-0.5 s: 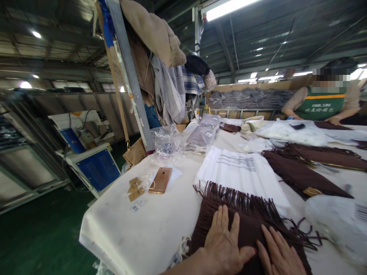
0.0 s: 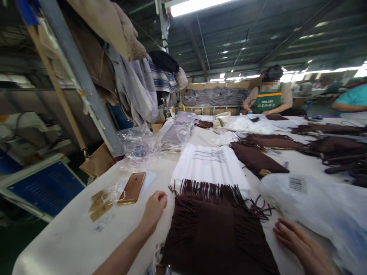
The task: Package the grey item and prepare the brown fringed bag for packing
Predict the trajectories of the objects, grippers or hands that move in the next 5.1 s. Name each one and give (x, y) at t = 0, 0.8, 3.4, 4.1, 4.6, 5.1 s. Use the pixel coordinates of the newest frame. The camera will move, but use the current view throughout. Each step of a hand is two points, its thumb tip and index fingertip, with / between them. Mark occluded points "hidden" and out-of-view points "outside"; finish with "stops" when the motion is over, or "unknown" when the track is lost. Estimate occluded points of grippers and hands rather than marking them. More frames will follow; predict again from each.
brown fringed bag: (217, 233) (219, 204) (220, 234) stops
left hand: (175, 195)/(175, 196) (195, 180)/(202, 195) unknown
right hand: (279, 223)/(276, 219) (243, 195)/(236, 200) (346, 218)/(348, 212) outside outside unknown

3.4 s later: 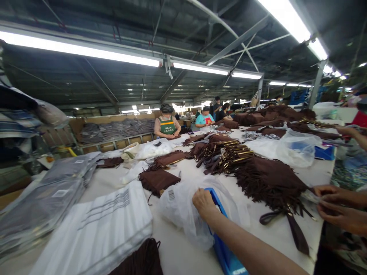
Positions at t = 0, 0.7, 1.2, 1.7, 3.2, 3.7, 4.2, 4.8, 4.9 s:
small grey translucent plastic pouch: hidden (215, 222) outside outside outside outside stops
right hand: (192, 203)/(193, 198) (217, 209)/(224, 215) outside unknown

